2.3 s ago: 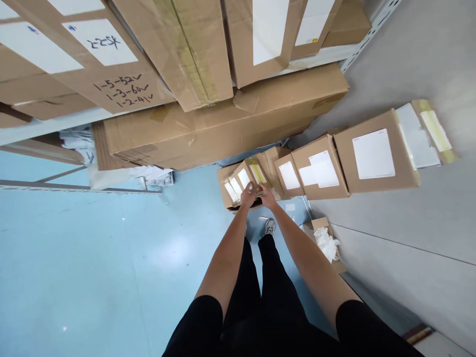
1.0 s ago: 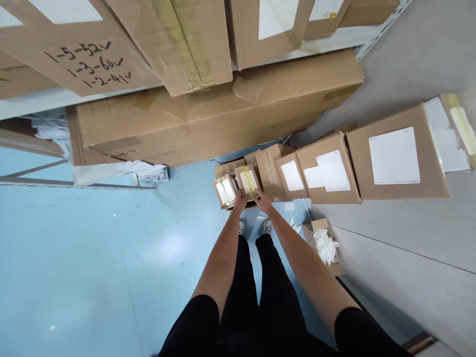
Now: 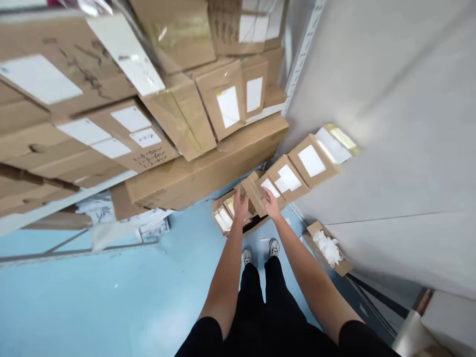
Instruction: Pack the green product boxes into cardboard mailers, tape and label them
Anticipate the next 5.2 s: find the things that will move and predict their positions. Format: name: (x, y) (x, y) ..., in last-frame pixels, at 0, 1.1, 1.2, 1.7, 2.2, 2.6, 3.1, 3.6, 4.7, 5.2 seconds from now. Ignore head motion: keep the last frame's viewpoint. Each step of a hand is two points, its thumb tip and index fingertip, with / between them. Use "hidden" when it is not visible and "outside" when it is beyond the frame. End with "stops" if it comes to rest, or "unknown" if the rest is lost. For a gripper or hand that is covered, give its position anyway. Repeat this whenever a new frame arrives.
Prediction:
left hand: (247, 194)/(239, 185) outside outside outside outside outside outside unknown
right hand: (260, 196)/(261, 187) outside outside outside outside outside outside outside unknown

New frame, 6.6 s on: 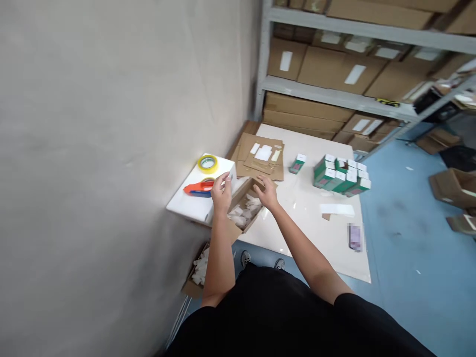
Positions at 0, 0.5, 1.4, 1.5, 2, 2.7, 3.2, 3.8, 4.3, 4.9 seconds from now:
green product box with white top: (297, 164) (297, 164) (297, 164) (297, 164) (298, 160) (297, 169) (301, 211) (300, 216) (301, 217) (304, 213)
left hand: (229, 177)/(230, 172) (328, 183)/(325, 176) (301, 162)/(298, 156) (300, 160)/(298, 155) (302, 163)/(297, 156) (297, 168)/(294, 163) (300, 210)/(299, 204) (299, 217)/(299, 211) (301, 218)/(306, 210) (304, 216)/(305, 211)
right hand: (256, 185)/(255, 177) (344, 198)/(345, 189) (312, 160)/(313, 156) (310, 158)/(311, 154) (303, 161)/(307, 157) (303, 171)/(303, 165) (309, 213)/(308, 209) (309, 214)/(308, 214) (307, 217)/(309, 214) (311, 213)/(309, 214)

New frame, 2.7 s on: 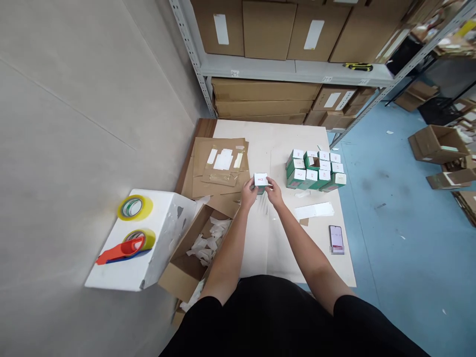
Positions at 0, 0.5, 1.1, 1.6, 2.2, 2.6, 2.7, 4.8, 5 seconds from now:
green product box with white top: (260, 182) (274, 231) (274, 237) (275, 237) (277, 232) (279, 237) (278, 237) (275, 236) (274, 233)
left hand: (258, 185)/(255, 177) (270, 233)/(268, 225) (270, 243)/(270, 233) (272, 244)/(276, 232) (275, 240)/(277, 232) (278, 245)/(277, 236) (278, 245)/(277, 236) (280, 235)/(271, 220) unknown
right hand: (265, 187)/(265, 178) (280, 235)/(280, 228) (281, 234)/(282, 232) (280, 239)/(282, 232) (283, 234)/(283, 233) (283, 246)/(280, 236) (282, 250)/(279, 235) (278, 242)/(281, 231) (278, 242)/(279, 232)

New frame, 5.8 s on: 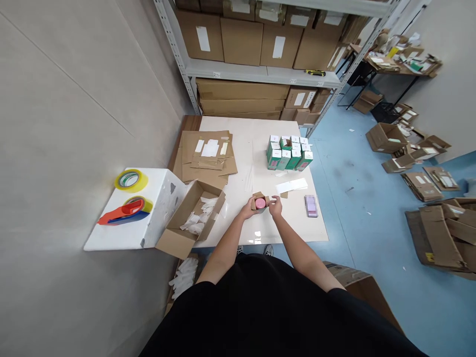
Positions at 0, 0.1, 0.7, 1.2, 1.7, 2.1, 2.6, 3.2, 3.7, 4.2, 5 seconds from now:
pink tumbler: (260, 203) (260, 203) (260, 202) (269, 184) (266, 184) (271, 180) (278, 178) (277, 176) stops
left hand: (262, 213)/(255, 196) (262, 213)/(255, 197) (262, 214)/(256, 198) (253, 193)/(246, 188) (241, 168)/(245, 165) (252, 158)/(244, 143) (279, 165)/(262, 144) (282, 168)/(254, 145) (281, 165)/(248, 143) (280, 162)/(246, 144) (279, 165)/(251, 142)

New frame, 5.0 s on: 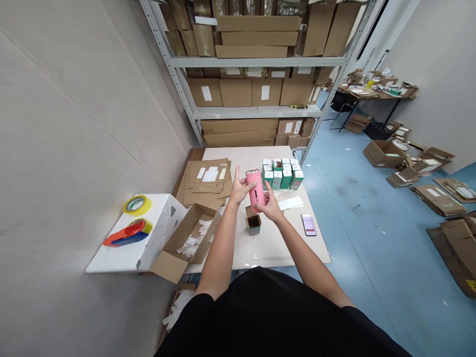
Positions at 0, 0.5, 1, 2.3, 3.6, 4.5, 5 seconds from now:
pink tumbler: (255, 189) (255, 194) (254, 195) (255, 195) (255, 217) (254, 219) (252, 221)
left hand: (258, 182)/(236, 165) (259, 187)/(239, 167) (260, 188)/(239, 170) (255, 189)/(246, 176) (256, 223)/(257, 213) (254, 226)/(258, 218) (252, 228)/(256, 218)
right hand: (254, 204)/(264, 182) (253, 207)/(267, 184) (253, 208)/(265, 185) (253, 211)/(266, 188) (261, 219)/(261, 226) stops

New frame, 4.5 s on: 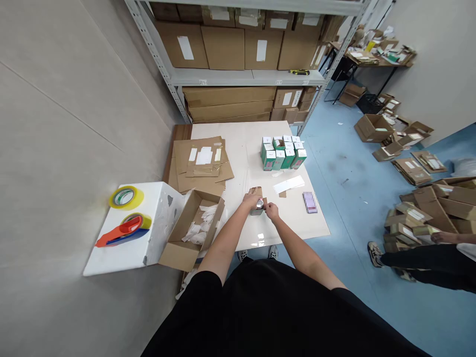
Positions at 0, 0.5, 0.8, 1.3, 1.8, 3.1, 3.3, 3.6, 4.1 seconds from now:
left hand: (260, 210)/(262, 201) (259, 212)/(261, 201) (250, 205)/(249, 201) (253, 205)/(258, 199) (256, 212)/(258, 202) (255, 209)/(258, 205) (256, 210)/(258, 206) (256, 210)/(258, 206) (260, 209)/(262, 207)
right hand: (262, 202)/(264, 209) (263, 202)/(265, 209) (264, 204)/(264, 204) (263, 214)/(259, 206) (262, 209)/(261, 204) stops

